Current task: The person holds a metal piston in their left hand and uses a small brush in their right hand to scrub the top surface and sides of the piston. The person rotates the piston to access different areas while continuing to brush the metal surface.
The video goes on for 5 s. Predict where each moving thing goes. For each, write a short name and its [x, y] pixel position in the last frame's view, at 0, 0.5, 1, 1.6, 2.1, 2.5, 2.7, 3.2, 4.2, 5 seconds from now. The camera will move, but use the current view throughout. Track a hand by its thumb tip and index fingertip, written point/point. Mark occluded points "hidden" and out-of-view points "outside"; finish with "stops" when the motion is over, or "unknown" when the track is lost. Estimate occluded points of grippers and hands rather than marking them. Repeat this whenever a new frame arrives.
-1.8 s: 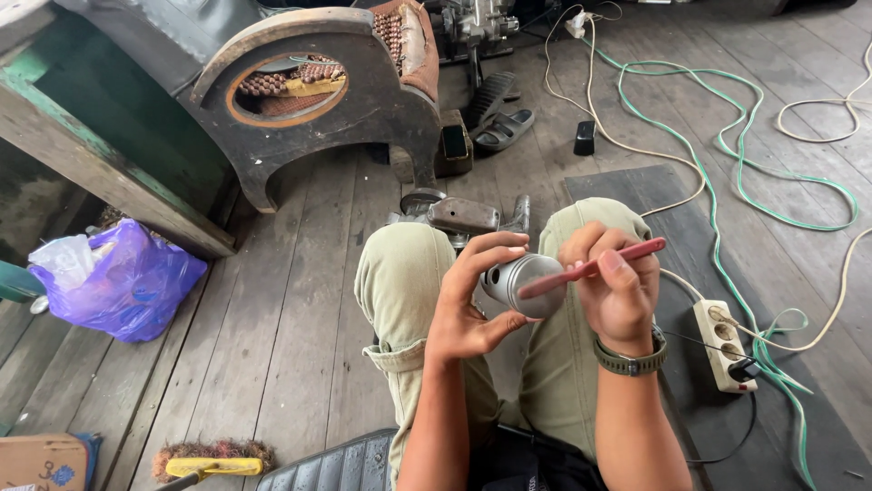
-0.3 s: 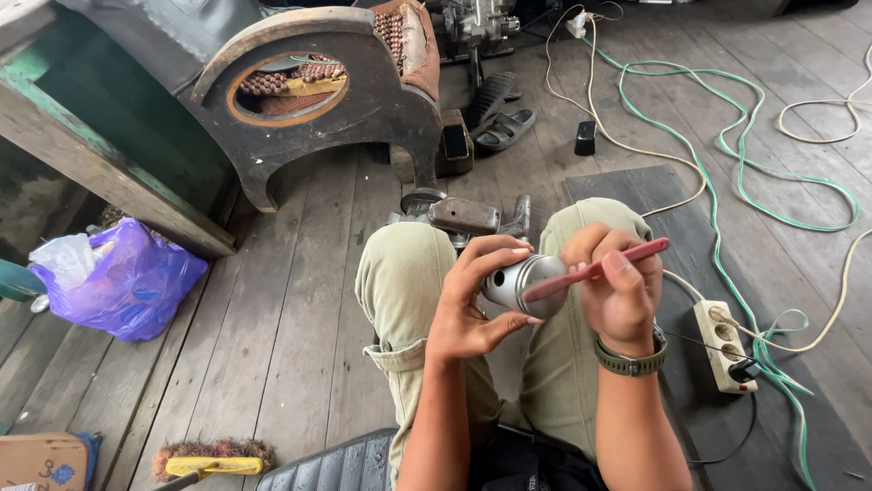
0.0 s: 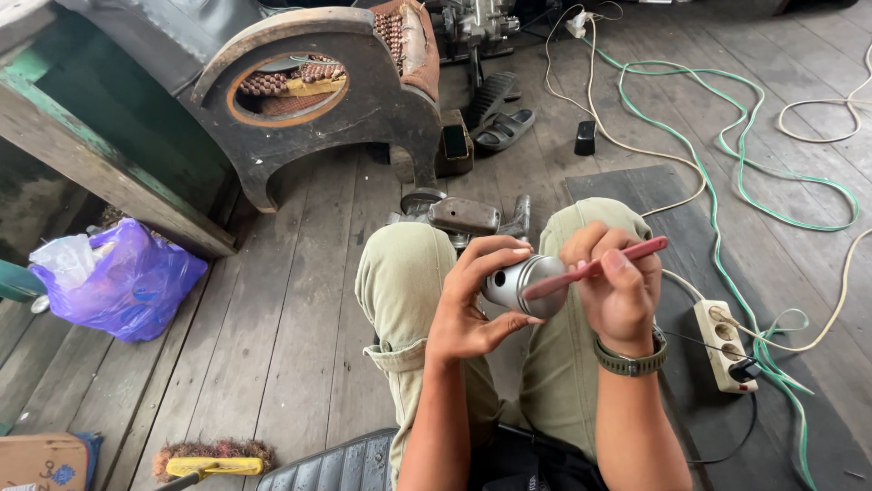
silver metal piston: [526, 285] [525, 285] [524, 283] [523, 278] [519, 275] [511, 273] [515, 277] [518, 281] [490, 245] [478, 260]
red toothbrush: [595, 267] [602, 256] [604, 253] [608, 248] [599, 260] [604, 253] [601, 255] [598, 267] [594, 232] [551, 234]
left hand: [541, 317]/[522, 251] [543, 317]/[523, 252] [542, 318]/[513, 251] [533, 314]/[516, 246] [540, 312]/[504, 245] [522, 306]/[499, 246] [520, 312]/[501, 251] [521, 315]/[501, 259] [468, 252]/[480, 227] [456, 277]/[456, 228]
right hand: [608, 251]/[599, 273] [620, 243]/[609, 264] [621, 242]/[609, 263] [626, 239]/[615, 259] [615, 244]/[607, 264] [620, 241]/[611, 260] [618, 242]/[608, 259] [614, 251]/[605, 269] [600, 240]/[585, 217] [556, 250]/[559, 228]

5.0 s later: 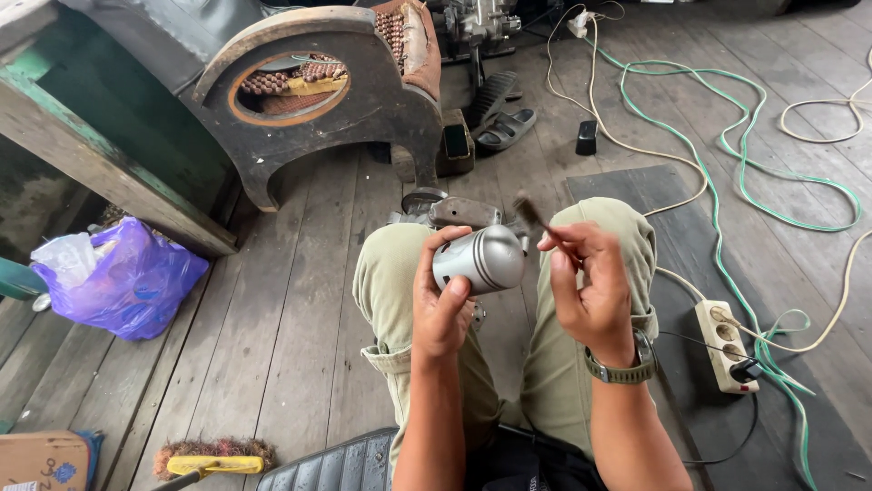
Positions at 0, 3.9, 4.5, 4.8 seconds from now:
silver metal piston: [478, 261] [491, 234] [496, 241] [496, 242]
red toothbrush: [552, 235] [594, 215] [544, 231] [536, 225]
left hand: [456, 278]/[457, 228] [469, 249]/[474, 211] [477, 252]/[486, 210] [472, 250]/[486, 210]
right hand: [557, 251]/[560, 229] [620, 228]/[616, 210] [562, 229]/[559, 225] [553, 228]/[545, 218]

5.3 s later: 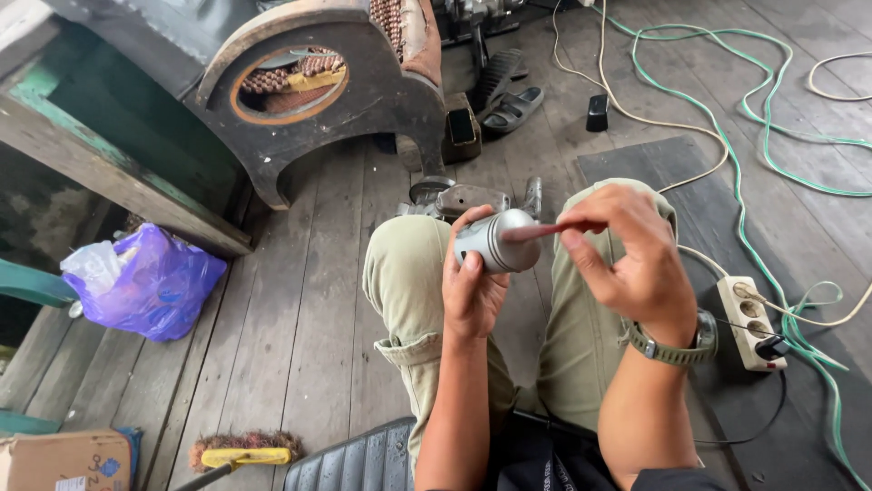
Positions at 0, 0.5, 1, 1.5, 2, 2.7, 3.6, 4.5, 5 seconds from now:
red toothbrush: [559, 228] [577, 215] [575, 222] [566, 229] [576, 214] [569, 213] [551, 233] [562, 213] [552, 226]
left hand: [471, 256]/[483, 211] [473, 261]/[480, 215] [480, 265]/[483, 218] [487, 268]/[486, 216] [484, 270]/[486, 215] [470, 263]/[483, 214] [477, 271]/[484, 221] [485, 271]/[483, 213] [486, 271]/[487, 217]
right hand: [565, 230]/[563, 224] [578, 222]/[570, 212] [578, 224]/[567, 217] [573, 224]/[563, 219] [587, 213]/[575, 209] [573, 212]/[579, 209] [561, 222]/[568, 220] [573, 211]/[580, 211] [560, 222]/[568, 217]

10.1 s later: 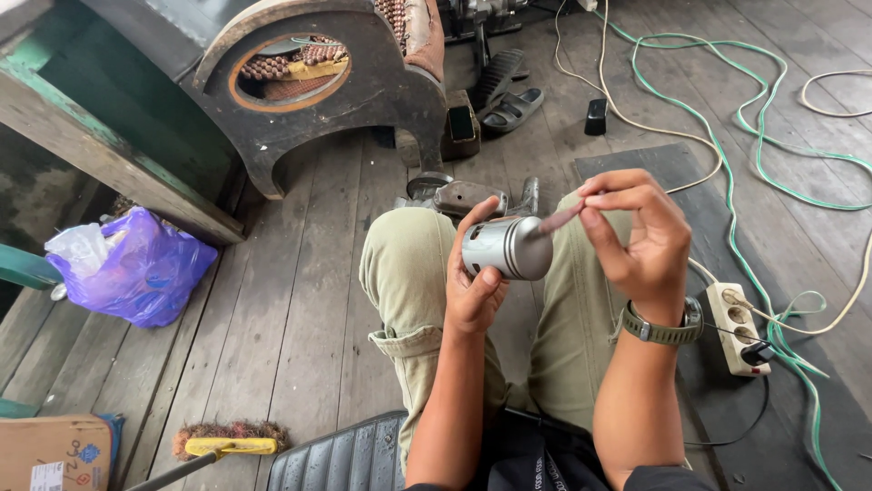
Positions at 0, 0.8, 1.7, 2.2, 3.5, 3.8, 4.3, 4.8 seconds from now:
red toothbrush: [572, 210] [573, 202] [563, 232] [567, 207] [562, 228] [563, 227] [569, 205] [573, 212]
right hand: [581, 207]/[588, 208] [585, 200]/[591, 203] [569, 223]/[577, 218] [577, 206]/[586, 206] [565, 221]/[575, 219] [569, 219]/[578, 217] [577, 205]/[587, 206] [580, 208]/[591, 208]

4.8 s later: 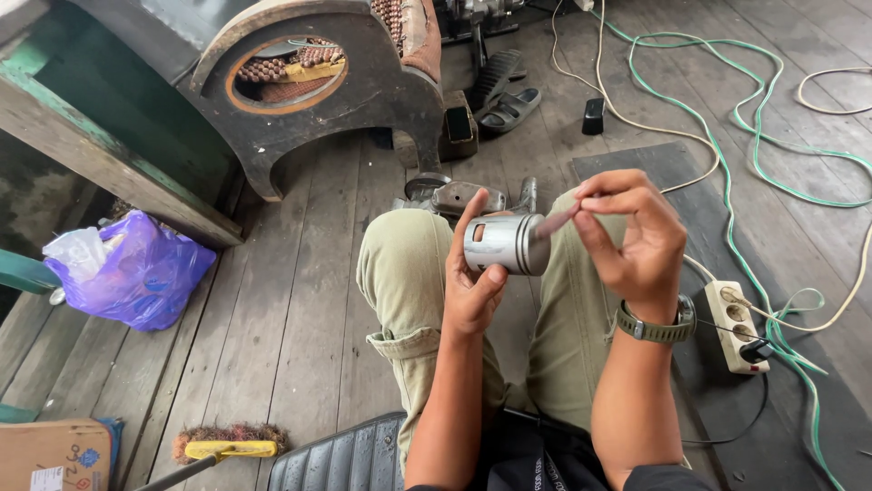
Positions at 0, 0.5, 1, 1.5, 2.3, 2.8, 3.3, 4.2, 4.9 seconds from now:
red toothbrush: [568, 213] [565, 217] [569, 205] [555, 230] [557, 220] [564, 208] [545, 240] [558, 213] [563, 214]
left hand: [497, 269]/[478, 196] [497, 267]/[479, 197] [500, 269]/[482, 201] [488, 263]/[483, 207] [489, 265]/[486, 207] [483, 268]/[483, 214] [485, 271]/[484, 221] [493, 275]/[479, 219] [496, 273]/[480, 215]
right hand: [575, 209]/[586, 209] [571, 212]/[580, 212] [575, 204]/[586, 208] [560, 222]/[570, 220] [564, 216]/[574, 216] [571, 207]/[580, 210] [556, 228]/[562, 225] [569, 209]/[582, 211] [572, 212]/[580, 213]

